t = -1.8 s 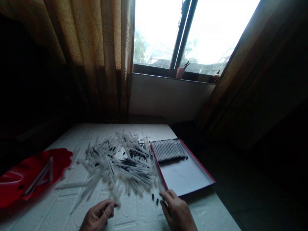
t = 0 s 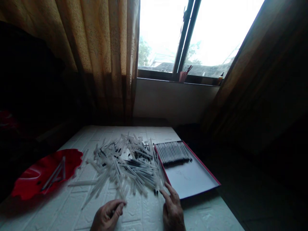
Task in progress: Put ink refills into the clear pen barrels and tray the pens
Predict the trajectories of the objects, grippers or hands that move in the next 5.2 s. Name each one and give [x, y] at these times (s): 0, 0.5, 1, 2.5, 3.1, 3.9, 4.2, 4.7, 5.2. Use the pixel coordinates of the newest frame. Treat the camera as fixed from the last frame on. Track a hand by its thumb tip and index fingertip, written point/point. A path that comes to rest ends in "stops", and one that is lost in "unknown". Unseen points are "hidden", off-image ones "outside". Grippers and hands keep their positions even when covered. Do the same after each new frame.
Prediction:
black ink refill: hidden hidden hidden [147, 151] [144, 177] [138, 175] [136, 176] [130, 178] hidden
left hand: [123, 207]/[125, 207] [132, 208]/[135, 195] [118, 189]/[121, 182] [119, 186]/[121, 180] [116, 185]/[120, 179] [116, 186]/[120, 180] [117, 187]/[122, 181] [117, 187]/[121, 180] [121, 189]/[125, 183]

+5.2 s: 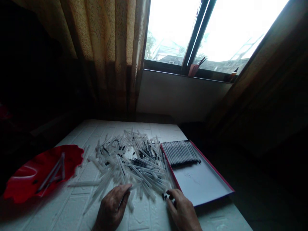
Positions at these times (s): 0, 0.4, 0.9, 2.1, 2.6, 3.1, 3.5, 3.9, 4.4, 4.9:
clear pen barrel: [131, 188] [136, 195] [140, 205] [141, 204] [142, 205] [143, 207] [143, 205] [144, 207] stops
black pen tip: [166, 196] [163, 198] [159, 199] [154, 203] [154, 202] [154, 205] [155, 202] [154, 205] [154, 205] [156, 207]
left hand: [128, 194]/[132, 186] [132, 199]/[137, 192] [134, 210]/[139, 202] [134, 209]/[140, 201] [135, 211]/[141, 201] [136, 211]/[142, 203] stops
right hand: [169, 199]/[164, 196] [163, 198]/[161, 199] [160, 196]/[157, 201] [155, 202]/[152, 202] [153, 203]/[151, 204] [154, 202]/[155, 213] [154, 204]/[152, 202] [154, 201]/[155, 214] [155, 205]/[153, 209] [156, 210]/[154, 207]

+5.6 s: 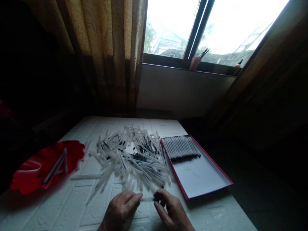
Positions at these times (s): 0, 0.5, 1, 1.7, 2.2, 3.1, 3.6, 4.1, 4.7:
clear pen barrel: [144, 200] [145, 200] [148, 200] [152, 198] [169, 187] [155, 201] [153, 205] [147, 217] [144, 217]
black pen tip: [155, 200] [155, 200] [161, 199] [166, 198] [169, 198] hidden hidden hidden hidden
clear pen cap: hidden hidden hidden hidden hidden [142, 195] [143, 202] hidden hidden
left hand: [138, 203]/[143, 196] [138, 203]/[143, 196] [139, 203]/[141, 199] [145, 194]/[146, 193] [155, 166]/[158, 169] [142, 192]/[142, 191] [143, 201]/[143, 199] [139, 220]/[139, 227] [137, 219]/[137, 229]
right hand: [157, 203]/[154, 199] [156, 200]/[156, 207] [163, 197]/[162, 206] [159, 204]/[154, 198] [172, 196]/[165, 186] [160, 209]/[154, 203] [159, 211]/[153, 207] [154, 219]/[152, 219] [148, 218]/[152, 220]

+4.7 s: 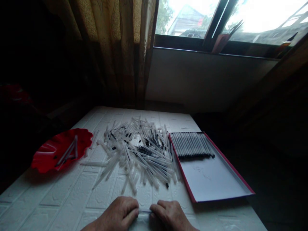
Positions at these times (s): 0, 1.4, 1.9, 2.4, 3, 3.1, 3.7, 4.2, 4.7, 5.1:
clear pen barrel: [145, 211] [205, 140] [203, 141] [207, 144] stops
clear pen barrel: hidden hidden hidden hidden hidden hidden [140, 188] [126, 174] stops
right hand: [150, 211]/[153, 214] [201, 140]/[203, 139] [202, 141]/[199, 139] [162, 169]/[157, 170] [153, 175]/[154, 177] [153, 175]/[153, 176] [148, 189]/[146, 188] [158, 143]/[156, 143] [157, 141]/[158, 141] [167, 147]/[165, 149]

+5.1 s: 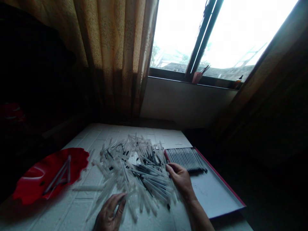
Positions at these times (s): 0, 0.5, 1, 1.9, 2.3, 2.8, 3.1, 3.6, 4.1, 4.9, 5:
clear pen barrel: [125, 196] [127, 199] [129, 202] [127, 200] stops
black ink refill: [165, 164] [152, 188] [149, 194] hidden hidden hidden hidden hidden hidden hidden hidden
right hand: [165, 164]/[163, 167] [167, 179]/[165, 186] [163, 184]/[162, 190] [146, 167]/[149, 157] [133, 182]/[135, 168] [149, 168]/[146, 167] [154, 162]/[153, 165] [150, 161]/[150, 158] [149, 160]/[149, 156] unknown

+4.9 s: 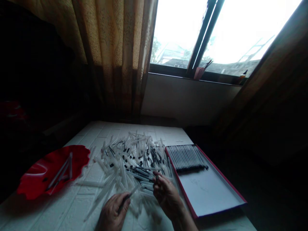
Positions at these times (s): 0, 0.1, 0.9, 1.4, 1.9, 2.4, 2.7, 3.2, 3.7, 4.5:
clear pen barrel: [130, 194] [130, 194] [134, 201] [135, 202] [139, 204] [140, 205] [141, 205] [140, 206] [141, 208] [142, 209]
black pen tip: hidden [156, 181] [155, 195] [151, 197] [150, 203] [150, 202] [151, 202] [150, 204] [151, 208] [151, 208]
left hand: [130, 202]/[131, 195] [130, 202]/[131, 194] [132, 208]/[133, 200] [133, 211]/[135, 202] [134, 212]/[138, 204] [135, 212]/[139, 205] [135, 212]/[140, 204] [135, 213]/[140, 205] [136, 215]/[141, 208] [137, 214]/[141, 207]

